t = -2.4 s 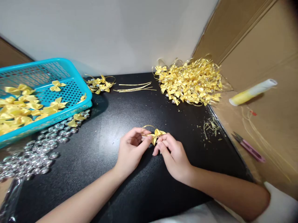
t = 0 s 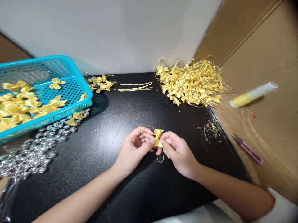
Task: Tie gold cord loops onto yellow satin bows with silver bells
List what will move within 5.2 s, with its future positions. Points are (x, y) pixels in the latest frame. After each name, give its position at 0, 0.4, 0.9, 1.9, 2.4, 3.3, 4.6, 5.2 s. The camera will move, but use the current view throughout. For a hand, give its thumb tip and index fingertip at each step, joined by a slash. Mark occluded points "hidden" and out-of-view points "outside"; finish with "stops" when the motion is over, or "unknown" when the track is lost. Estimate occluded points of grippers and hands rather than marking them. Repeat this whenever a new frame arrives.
yellow satin bow with bell and gold loop: (158, 138) (160, 136) (159, 140) (157, 143) (160, 143) (153, 136) (159, 145) (156, 146)
needle with yellow thread: (160, 159) (160, 156) (160, 156) (159, 149) (161, 150) (169, 140) (192, 133) (196, 133)
left hand: (157, 140)/(153, 137) (160, 138)/(158, 141) (159, 140)/(158, 143) (156, 143)/(156, 147) (157, 141)/(156, 143) (153, 135)/(149, 138) (157, 142)/(153, 147) (152, 142)/(149, 145)
right hand: (159, 141)/(160, 145) (162, 139)/(162, 144) (160, 139)/(160, 145) (161, 138)/(160, 143) (167, 143)/(163, 143) (180, 141)/(179, 146) (248, 125)/(252, 122) (270, 120)/(261, 123)

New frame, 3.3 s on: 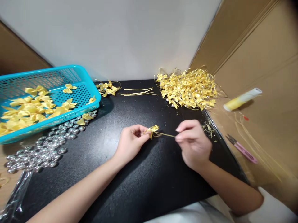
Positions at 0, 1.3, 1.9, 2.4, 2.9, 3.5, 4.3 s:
yellow satin bow with bell and gold loop: (153, 131) (158, 139) (156, 140) (158, 134) (158, 134) (153, 122) hidden
needle with yellow thread: (167, 135) (186, 128) (189, 128) (184, 121) (153, 105) hidden hidden
left hand: (153, 133)/(150, 137) (157, 140)/(154, 145) (152, 141)/(149, 143) (150, 129)/(142, 129) (140, 103)/(146, 112) (150, 116)/(152, 126) (154, 124)/(160, 132)
right hand: (177, 136)/(176, 140) (226, 119)/(230, 117) (240, 114)/(238, 118) (215, 107)/(216, 107) (159, 102)/(162, 102) (156, 113)/(155, 114) (152, 119)/(149, 123)

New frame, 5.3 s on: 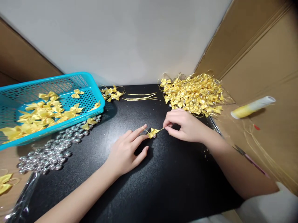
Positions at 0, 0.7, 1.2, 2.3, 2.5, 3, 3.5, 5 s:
needle with yellow thread: (161, 129) (161, 126) (162, 126) (160, 125) (160, 126) (163, 123) (163, 121) (156, 128)
left hand: (146, 146)/(149, 137) (150, 135)/(154, 133) (146, 126)/(147, 124) (151, 129)/(152, 126) (157, 128)/(157, 128) (155, 129)/(154, 132) (160, 127)/(159, 129) (154, 128)/(151, 129)
right hand: (167, 127)/(167, 131) (170, 123)/(169, 127) (172, 123)/(171, 126) (169, 123)/(168, 127) (168, 124)/(167, 128) (169, 119)/(169, 123) (169, 119)/(169, 123) (156, 127)/(157, 129)

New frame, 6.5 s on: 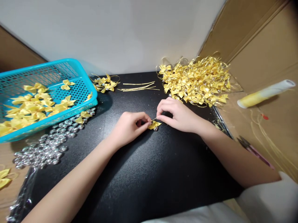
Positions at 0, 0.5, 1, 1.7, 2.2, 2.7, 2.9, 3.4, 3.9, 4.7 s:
yellow satin bow with bell and gold loop: (155, 125) (156, 125) (158, 127) (161, 129) (161, 130) (162, 131) (163, 131) (163, 131) (164, 132) (166, 133)
needle with yellow thread: (154, 120) (154, 119) (155, 116) (159, 114) (157, 113) stops
left hand: (150, 124)/(151, 126) (151, 124)/(148, 126) (154, 124)/(152, 117) (157, 127)/(155, 118) (157, 126)/(153, 119) (159, 126)/(154, 118) (159, 126)/(154, 118) (159, 125)/(154, 118) (160, 126)/(156, 118) (162, 128)/(157, 120)
right hand: (157, 117)/(159, 120) (158, 116)/(160, 120) (159, 112)/(162, 115) (162, 106)/(164, 110) (158, 121)/(157, 123) (158, 122)/(160, 124) (158, 121)/(159, 123) stops

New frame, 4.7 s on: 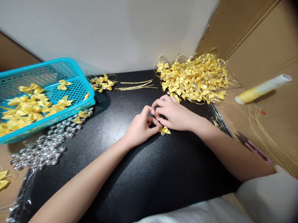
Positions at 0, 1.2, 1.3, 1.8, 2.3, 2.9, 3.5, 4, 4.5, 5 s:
needle with yellow thread: (154, 112) (157, 117) (157, 117) (161, 114) stops
pink thread snips: (254, 148) (254, 148) (254, 148) (253, 146) (253, 145) (212, 141) (171, 134) (170, 132) stops
left hand: (161, 126)/(155, 118) (161, 129)/(153, 122) (161, 128)/(153, 123) (162, 125)/(161, 126) (162, 129)/(163, 130) (162, 133)/(165, 130) stops
right hand: (158, 117)/(158, 120) (158, 113)/(156, 116) (158, 112)/(157, 115) (170, 108)/(168, 107) (249, 147)/(251, 146) (218, 137)/(214, 138) (175, 133)/(177, 137) (172, 132)/(175, 135) stops

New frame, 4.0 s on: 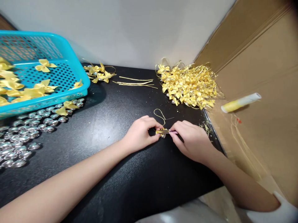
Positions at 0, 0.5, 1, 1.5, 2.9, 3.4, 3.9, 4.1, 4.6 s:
yellow satin bow with bell and gold loop: (162, 133) (162, 132) (162, 132) (162, 133) (162, 130) (163, 124) (160, 126) stops
pink thread snips: (172, 132) (172, 131) (172, 131) (207, 125) (232, 135) stops
left hand: (159, 133)/(163, 131) (160, 132)/(163, 132) (160, 133)/(162, 132) (150, 115)/(153, 115) (160, 123)/(157, 123) (161, 127)/(155, 136) (156, 131)/(151, 137) (156, 131)/(150, 137) (158, 132)/(151, 138)
right hand: (172, 132)/(172, 135) (170, 131)/(172, 134) (171, 130)/(173, 134) (205, 127)/(204, 121) (164, 129)/(161, 131) (170, 126)/(167, 128) (161, 129)/(161, 131) (162, 129)/(162, 133) (161, 129)/(163, 137)

